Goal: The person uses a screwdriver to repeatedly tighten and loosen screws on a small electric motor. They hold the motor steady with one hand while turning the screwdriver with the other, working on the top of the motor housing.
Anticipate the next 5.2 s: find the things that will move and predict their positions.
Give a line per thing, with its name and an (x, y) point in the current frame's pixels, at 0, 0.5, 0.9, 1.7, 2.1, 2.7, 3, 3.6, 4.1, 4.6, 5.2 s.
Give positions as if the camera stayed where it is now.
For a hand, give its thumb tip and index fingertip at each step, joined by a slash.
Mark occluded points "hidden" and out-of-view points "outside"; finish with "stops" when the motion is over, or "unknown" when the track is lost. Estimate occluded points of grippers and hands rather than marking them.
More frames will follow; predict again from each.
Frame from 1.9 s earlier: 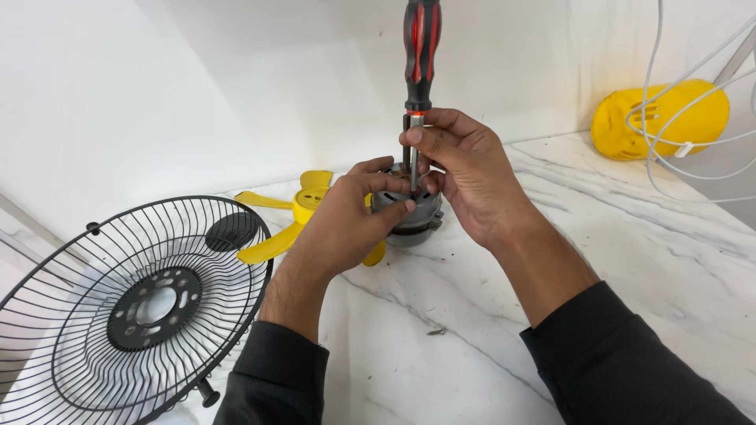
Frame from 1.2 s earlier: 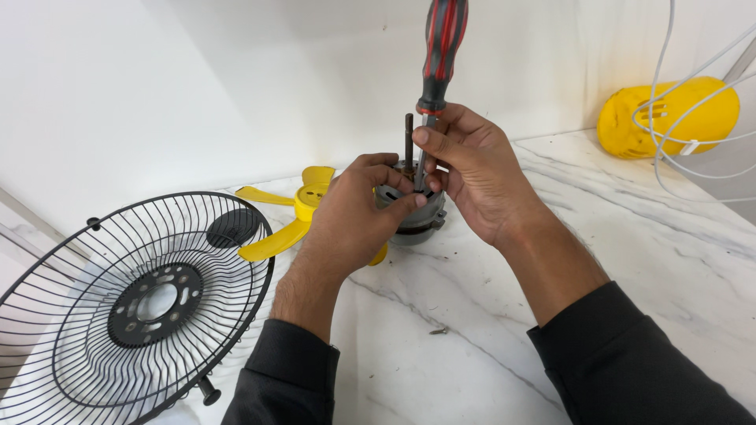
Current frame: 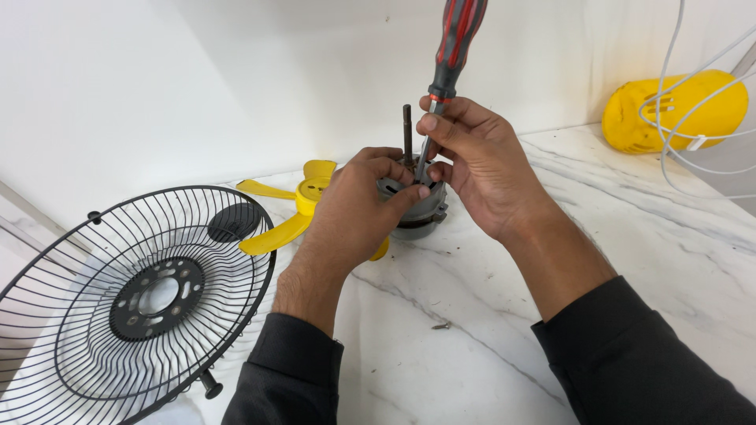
red and black screwdriver: (445, 80) (509, 78) (495, 103) (486, 134) (477, 142) (478, 142) (477, 143) (476, 145) (476, 145) (474, 145) (467, 149)
right hand: (425, 119)/(421, 109) (483, 108)/(492, 106) (473, 133)/(481, 131) (436, 160)/(456, 165) (432, 162)/(451, 174) (437, 160)/(456, 170) (435, 160)/(454, 170) (436, 158)/(454, 170) (435, 157)/(464, 174) (436, 157)/(459, 173) (435, 159)/(465, 178)

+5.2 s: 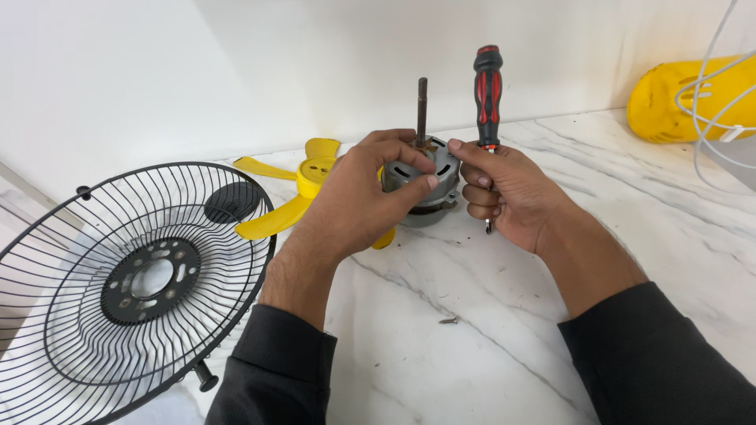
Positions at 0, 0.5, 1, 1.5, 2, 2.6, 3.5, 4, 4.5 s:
red and black screwdriver: (488, 132) (483, 132) (485, 134) (483, 136) (477, 136) (504, 113) (526, 105) stops
right hand: (452, 143)/(484, 165) (451, 139)/(478, 162) (455, 140)/(481, 162) (457, 141)/(481, 162) (455, 141)/(476, 162) (485, 114)/(471, 129) (512, 103)/(490, 103) (499, 113)/(481, 99) (500, 113)/(483, 100)

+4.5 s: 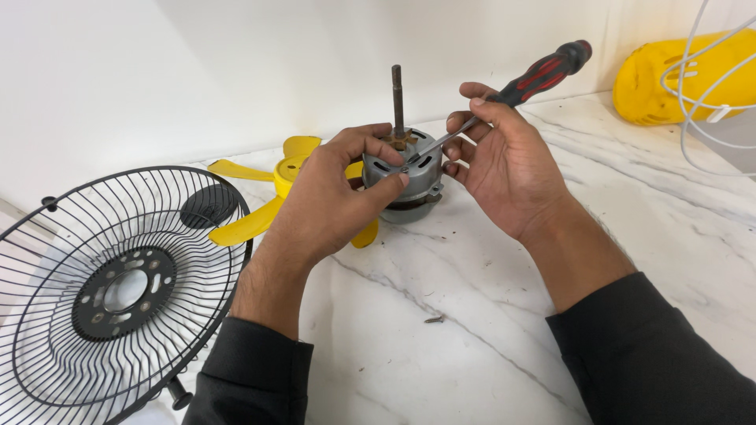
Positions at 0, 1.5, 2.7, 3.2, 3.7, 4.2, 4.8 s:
red and black screwdriver: (508, 97) (521, 106) (533, 106) (515, 103) (513, 105) (514, 106) (519, 106)
right hand: (479, 104)/(462, 91) (484, 111)/(476, 86) (496, 107)/(481, 82) (476, 105)/(460, 92) (475, 103)/(458, 90) (474, 105)/(459, 93) (482, 101)/(468, 92)

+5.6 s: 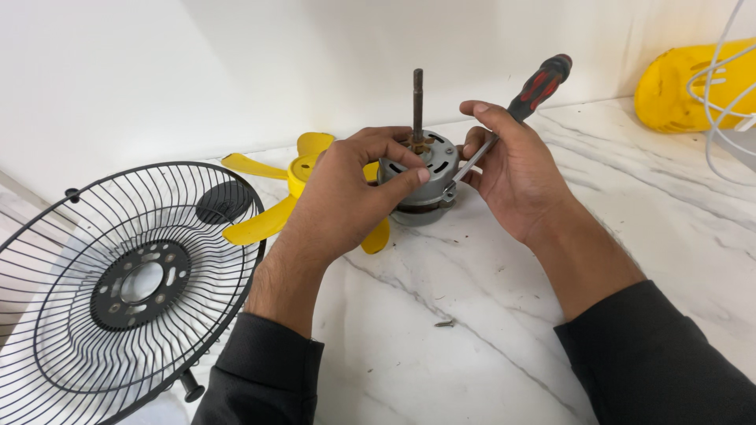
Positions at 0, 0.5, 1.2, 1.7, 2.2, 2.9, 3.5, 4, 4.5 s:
red and black screwdriver: (515, 114) (513, 118) (506, 121) (502, 127) (503, 125) (502, 130) (501, 130) (503, 130) (513, 127)
right hand: (482, 107)/(462, 110) (490, 103)/(462, 115) (487, 105)/(455, 117) (482, 110)/(452, 124) (481, 112)/(452, 125) (478, 122)/(453, 129) (477, 122)/(451, 129) (477, 122)/(451, 129) (484, 124)/(461, 125)

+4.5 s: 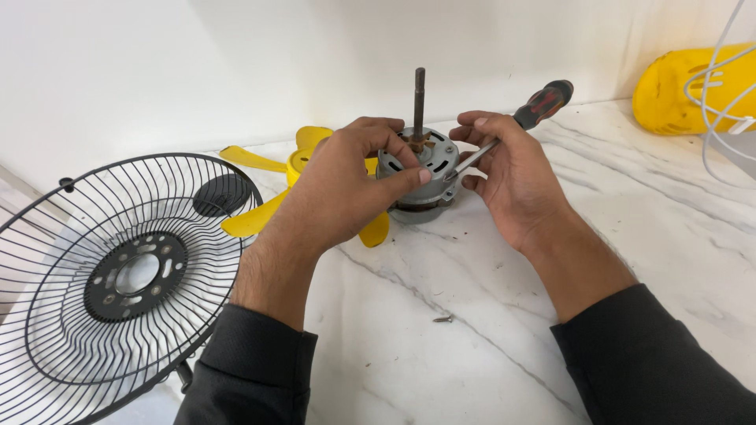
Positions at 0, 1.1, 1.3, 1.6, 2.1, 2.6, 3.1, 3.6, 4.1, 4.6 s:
red and black screwdriver: (515, 124) (508, 129) (497, 129) (501, 125) (519, 115) (522, 118) (541, 116) (529, 115) stops
left hand: (424, 179)/(411, 172) (423, 176)/(420, 162) (429, 177)/(418, 166) (421, 175)/(422, 162) (422, 179)/(424, 162) (424, 183)/(422, 166) (425, 182)/(424, 161) (423, 183)/(424, 165) (424, 180)/(424, 159) (423, 176)/(416, 155)
right hand: (486, 120)/(462, 121) (478, 125)/(453, 125) (465, 130)/(439, 129) (473, 119)/(441, 129) (490, 105)/(463, 111) (484, 105)/(471, 103) (498, 109)/(485, 115) (482, 116)/(473, 110) (481, 119)/(473, 111) (486, 113)/(474, 108)

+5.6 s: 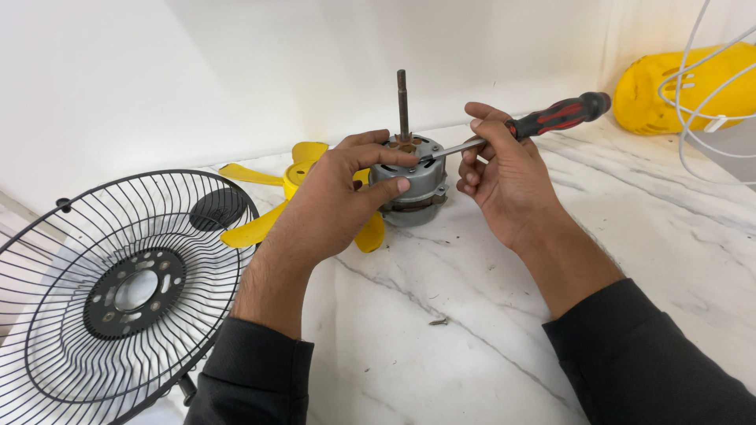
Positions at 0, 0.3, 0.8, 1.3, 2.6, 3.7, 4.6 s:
red and black screwdriver: (522, 128) (506, 131) (512, 130) (520, 129) (522, 128) (528, 130) (510, 129)
left hand: (409, 188)/(414, 160) (411, 188)/(393, 180) (409, 190)/(409, 167) (407, 190)/(411, 167) (407, 189)/(412, 166) (407, 188)/(408, 160) (408, 187)/(412, 160)
right hand: (475, 123)/(466, 112) (460, 131)/(449, 120) (466, 130)/(454, 121) (472, 125)/(463, 115) (475, 123)/(466, 112) (481, 122)/(473, 112) (462, 125)/(452, 115)

